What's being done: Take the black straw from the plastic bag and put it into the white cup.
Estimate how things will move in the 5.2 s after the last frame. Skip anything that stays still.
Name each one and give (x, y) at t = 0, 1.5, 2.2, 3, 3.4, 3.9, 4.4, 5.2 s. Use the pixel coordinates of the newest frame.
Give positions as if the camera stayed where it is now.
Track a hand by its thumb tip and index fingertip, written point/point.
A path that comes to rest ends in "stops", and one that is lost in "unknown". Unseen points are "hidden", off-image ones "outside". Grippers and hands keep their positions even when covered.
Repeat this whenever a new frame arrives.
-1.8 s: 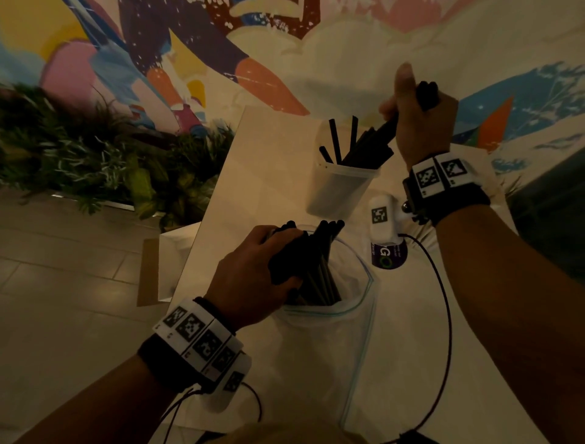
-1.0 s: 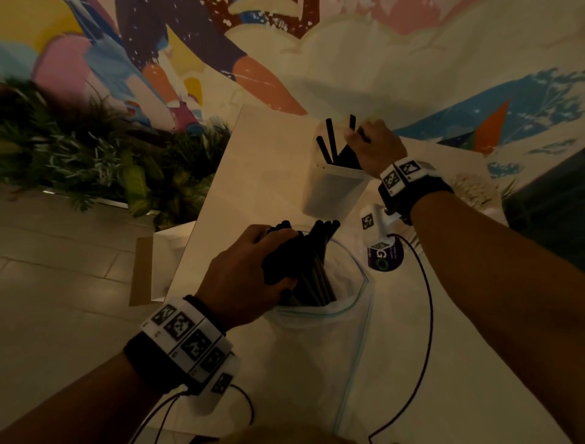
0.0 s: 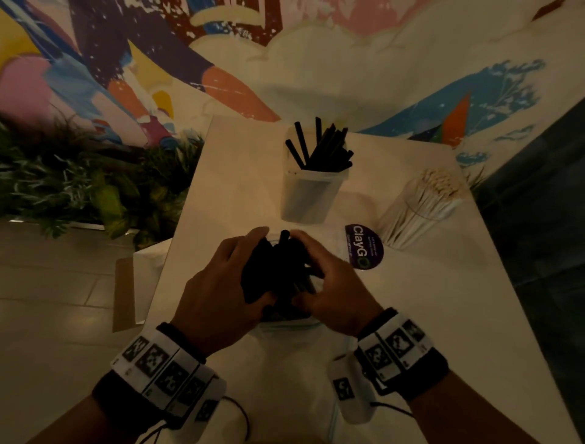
clear plastic zip bag: (292, 355) (294, 353) (302, 347) (297, 347) (298, 342) (297, 343) (297, 343) (290, 351)
small bunch of black straws: hidden (324, 265) (368, 238) (353, 105) (351, 121) hidden hidden hidden
left hand: (277, 291)/(266, 227) (276, 292)/(277, 229) (279, 294)/(277, 228) (275, 294)/(274, 228) (275, 292)/(272, 225) (273, 293)/(270, 224) (272, 293)/(270, 224) (279, 293)/(277, 225)
right hand: (283, 291)/(290, 229) (310, 257)/(313, 253) (346, 238)/(361, 228) (328, 102)/(340, 89) (345, 84)/(335, 119) (310, 113)/(321, 107) (283, 143)/(289, 137) (267, 307)/(290, 221)

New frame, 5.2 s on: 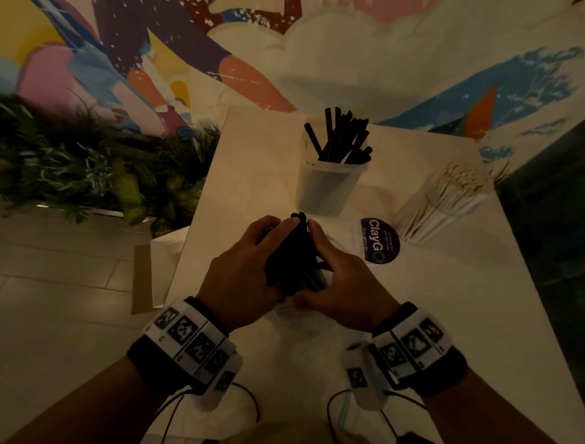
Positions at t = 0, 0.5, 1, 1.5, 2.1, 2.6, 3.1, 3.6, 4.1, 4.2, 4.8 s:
small bunch of black straws: hidden hidden (328, 268) (362, 256) (347, 264) (380, 254) (458, 60) (393, 96) (377, 119) (378, 117) hidden
left hand: (296, 284)/(296, 216) (302, 292)/(296, 218) (296, 279)/(297, 239) (294, 285)/(298, 240) (290, 288)/(299, 242) (290, 289)/(297, 243) (289, 289)/(296, 243) (287, 287)/(294, 242) stops
right hand: (284, 297)/(308, 212) (297, 275)/(301, 236) (314, 268)/(316, 257) (352, 251)/(359, 245) (330, 264)/(332, 265) (360, 249)/(375, 245) outside (376, 58)/(378, 57) (358, 87)/(363, 107) (360, 86)/(408, 69) (332, 105)/(345, 88)

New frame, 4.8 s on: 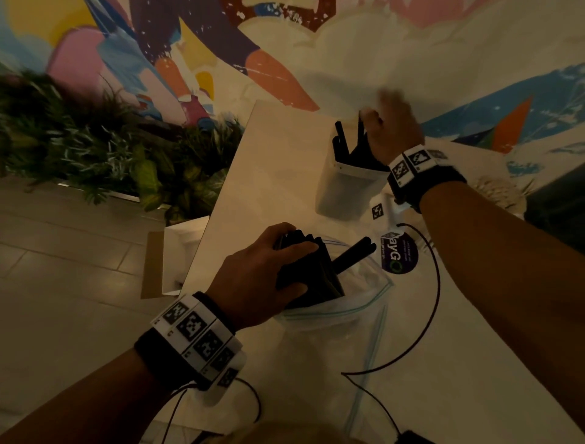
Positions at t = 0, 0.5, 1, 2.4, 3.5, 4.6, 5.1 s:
small bunch of black straws: hidden hidden (360, 262) (384, 268) (450, 242) (418, 107) (406, 129)
left hand: (305, 288)/(315, 243) (307, 290)/(316, 244) (312, 292)/(312, 231) (306, 275)/(316, 239) stops
right hand: (365, 109)/(379, 93) (335, 121)/(347, 108) (378, 274)/(373, 238) (362, 255)/(373, 253) (427, 225)/(450, 222) (402, 66)/(400, 87) (386, 97)/(395, 121)

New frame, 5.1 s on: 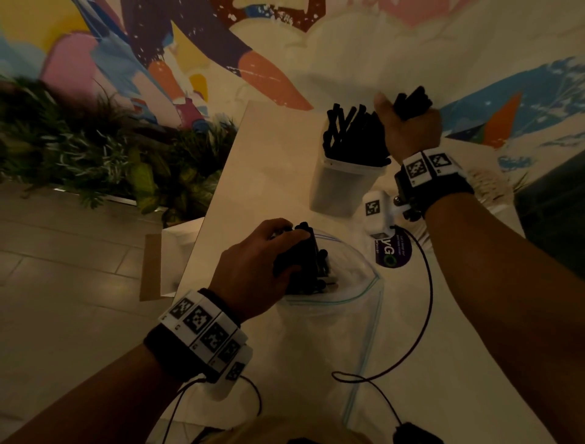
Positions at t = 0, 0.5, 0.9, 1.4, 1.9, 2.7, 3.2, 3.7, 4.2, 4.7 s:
clear plastic zip bag: (327, 339) (326, 337) (328, 335) (320, 340) (314, 346) (313, 346) (314, 344) (316, 345) (326, 343) (329, 342)
small bunch of black straws: hidden hidden hidden hidden (332, 267) (335, 266) (352, 262) (353, 269) (415, 218) (420, 61)
left hand: (296, 270)/(305, 233) (293, 270)/(300, 232) (295, 267)/(303, 230) (297, 264)/(306, 231) (308, 261)/(310, 232) (298, 279)/(308, 238) (293, 279)/(302, 239) (296, 280)/(308, 240) (295, 283)/(305, 240) (296, 285)/(308, 241)
right hand: (373, 93)/(384, 117) (377, 100)/(432, 64) (358, 118)/(372, 115) (320, 304)/(317, 224) (316, 270)/(315, 248) (315, 268)/(317, 248) (334, 250)/(336, 251) (333, 264)/(339, 270) (388, 194)/(409, 193) (400, 9)/(412, 35)

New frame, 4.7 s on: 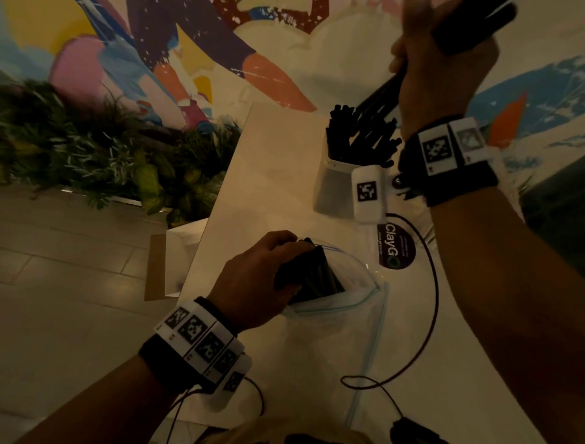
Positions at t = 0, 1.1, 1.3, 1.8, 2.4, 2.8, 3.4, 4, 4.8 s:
small bunch of black straws: (422, 64) (371, 117) (393, 110) hidden hidden hidden hidden hidden hidden
small bunch of black straws: hidden hidden hidden hidden hidden hidden (342, 272) (373, 270) (381, 258)
left hand: (299, 287)/(310, 243) (296, 290)/(308, 247) (295, 291)/(306, 247) (296, 289)/(307, 246) (301, 285)/(309, 242) (316, 280)/(327, 244) (305, 275)/(316, 251) (304, 273)/(314, 248) (302, 279)/(312, 252)
right hand: (402, 12)/(415, 38) (348, 96)/(355, 118) (379, 73)/(412, 64) (367, 85)/(410, 57) (335, 228)/(330, 187) (315, 283)/(319, 235) (326, 271)/(327, 254) (351, 260)/(361, 263) (350, 249)/(364, 250)

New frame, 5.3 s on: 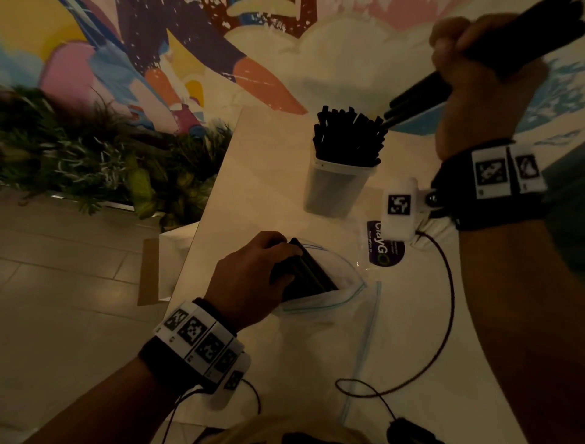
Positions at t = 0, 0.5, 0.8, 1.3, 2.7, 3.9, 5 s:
clear plastic zip bag: (324, 341) (324, 338) (324, 338) (324, 338) (305, 332) stops
large bundle of black straws: (303, 273) (302, 272) (302, 272) (301, 273) (296, 263) (292, 262) (287, 267)
small bunch of black straws: (480, 62) (398, 95) (393, 115) hidden hidden hidden hidden
small bunch of black straws: hidden hidden hidden hidden hidden (334, 265) (343, 258)
left hand: (292, 277)/(300, 251) (291, 276)/(298, 250) (290, 276)/(298, 249) (289, 277)/(296, 250) (306, 305)/(284, 206) (286, 285)/(276, 251) (279, 286)/(266, 268)
right hand: (430, 52)/(456, 47) (370, 92)/(379, 83) (365, 101)/(373, 112) (375, 76)/(429, 48) (301, 299)/(304, 237) (303, 275)/(317, 271) (322, 267)/(325, 260)

